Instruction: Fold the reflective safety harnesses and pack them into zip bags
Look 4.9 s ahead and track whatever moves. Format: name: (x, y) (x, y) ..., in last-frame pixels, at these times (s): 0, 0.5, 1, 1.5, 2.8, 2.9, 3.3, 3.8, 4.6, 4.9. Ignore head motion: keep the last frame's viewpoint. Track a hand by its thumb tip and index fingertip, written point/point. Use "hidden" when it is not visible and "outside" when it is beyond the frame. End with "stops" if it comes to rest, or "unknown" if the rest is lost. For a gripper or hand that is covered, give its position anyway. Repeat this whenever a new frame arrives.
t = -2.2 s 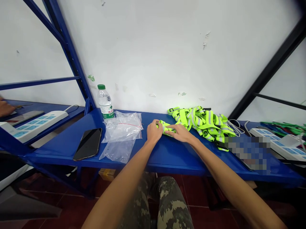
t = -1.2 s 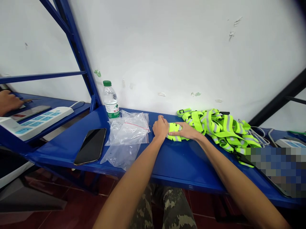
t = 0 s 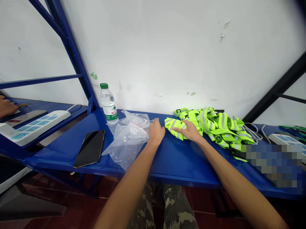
neon yellow reflective harness: (176, 128) (182, 130) (182, 130) (183, 130) (181, 126) (179, 126) (174, 123) (173, 122) (174, 121) (176, 121)
clear zip bag: (140, 125) (159, 118) (161, 106) (162, 106) (172, 120) (173, 118) (174, 119) (173, 121) stops
left hand: (162, 127)/(158, 120) (166, 124)/(169, 119) (171, 124)/(174, 121) (172, 122)/(176, 119) (185, 137)/(180, 125) (179, 134)/(177, 124) (172, 127)/(171, 123) (176, 128)/(171, 121) (168, 131)/(170, 130) (166, 128)/(168, 129)
right hand: (172, 129)/(177, 124) (180, 129)/(179, 127) (177, 128)/(179, 123) (178, 127)/(178, 119) (182, 120)/(183, 120) (182, 120)/(182, 121) (180, 121)/(181, 125) (180, 124)/(181, 121) (180, 128)/(181, 125) (182, 127)/(183, 125)

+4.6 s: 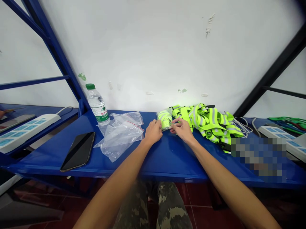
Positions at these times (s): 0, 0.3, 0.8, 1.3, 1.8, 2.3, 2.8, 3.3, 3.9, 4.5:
neon yellow reflective harness: (165, 120) (167, 119) (165, 116) (168, 115) (169, 116) (167, 122) (166, 123) (167, 123) stops
left hand: (160, 130)/(162, 128) (158, 127)/(159, 128) (157, 123)/(161, 120) (173, 118)/(164, 104) (177, 109)/(168, 108) (174, 112)/(171, 109) (175, 114)/(173, 112) (173, 115)/(173, 111) (176, 115)/(175, 112) (176, 116)/(177, 113)
right hand: (170, 126)/(172, 123) (172, 125)/(174, 122) (172, 124)/(170, 118) (177, 116)/(176, 118) (174, 118)/(175, 119) (176, 117)/(176, 118) (176, 118)/(176, 120) (178, 120)/(177, 117) (177, 120)/(178, 115) (178, 119)/(178, 114)

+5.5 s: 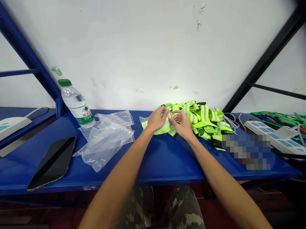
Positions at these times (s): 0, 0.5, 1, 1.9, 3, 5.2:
clear zip bag: (158, 124) (156, 125) (158, 125) (158, 125) (156, 121) (163, 122)
left hand: (168, 111)/(168, 114) (168, 112)/(168, 113) (168, 116)/(170, 108) (167, 116)/(169, 107) (163, 112)/(161, 103) (154, 109)/(155, 118)
right hand: (169, 118)/(172, 113) (168, 119)/(169, 121) (169, 118)/(172, 115) (169, 120)/(173, 112) (169, 119)/(170, 118) unknown

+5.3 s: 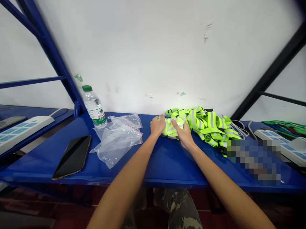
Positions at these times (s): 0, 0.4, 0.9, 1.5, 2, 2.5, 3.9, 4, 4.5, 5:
neon yellow reflective harness: (171, 127) (167, 128) (156, 122) (153, 115) (161, 114) stops
clear zip bag: (171, 127) (167, 128) (155, 122) (153, 115) (162, 115) stops
neon yellow reflective harness: (196, 120) (196, 120) (196, 120) (196, 120) (191, 121) (184, 123) (166, 117) (164, 118) (175, 131) (173, 128)
left hand: (161, 114)/(161, 122) (160, 115)/(161, 122) (153, 112)/(152, 117) (143, 122)/(145, 119) (160, 119)/(161, 118) (168, 120)/(166, 116) (125, 99)/(126, 101) (123, 99)/(124, 101) (177, 133)/(182, 116) (162, 122)/(161, 108)

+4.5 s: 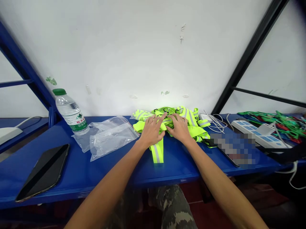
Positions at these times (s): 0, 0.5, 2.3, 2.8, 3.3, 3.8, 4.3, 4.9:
neon yellow reflective harness: (161, 130) (158, 127) (147, 123) (151, 128) (153, 130) (152, 133) (152, 133) (150, 135)
left hand: (164, 131)/(166, 115) (148, 122)/(146, 109) (137, 105)/(138, 109) (147, 98)/(153, 103) unknown
right hand: (167, 125)/(167, 116) (164, 128)/(170, 112) (195, 91)/(193, 88) (157, 112)/(157, 101) (160, 111)/(156, 109) (157, 110)/(155, 107) (170, 113)/(169, 112) (164, 122)/(164, 121)

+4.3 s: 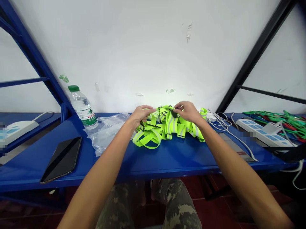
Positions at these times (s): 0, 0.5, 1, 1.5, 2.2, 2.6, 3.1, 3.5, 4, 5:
neon yellow reflective harness: (160, 126) (157, 128) (158, 128) (167, 107) (162, 127) (161, 129) (160, 131) stops
left hand: (157, 111)/(152, 110) (156, 137)/(159, 125) (149, 139)/(160, 123) (148, 93)/(149, 84) (154, 108)/(152, 108) (153, 116)/(152, 110) (154, 117)/(146, 109) (157, 121)/(148, 108) (157, 124)/(147, 108) (162, 121)/(157, 111)
right hand: (175, 110)/(175, 109) (170, 118)/(169, 117) (180, 129)/(168, 126) (214, 63)/(209, 64) (163, 113)/(162, 111) (160, 117)/(158, 116) (162, 120)/(160, 117) (161, 123)/(159, 123) (161, 125)/(159, 123) (160, 127)/(158, 128)

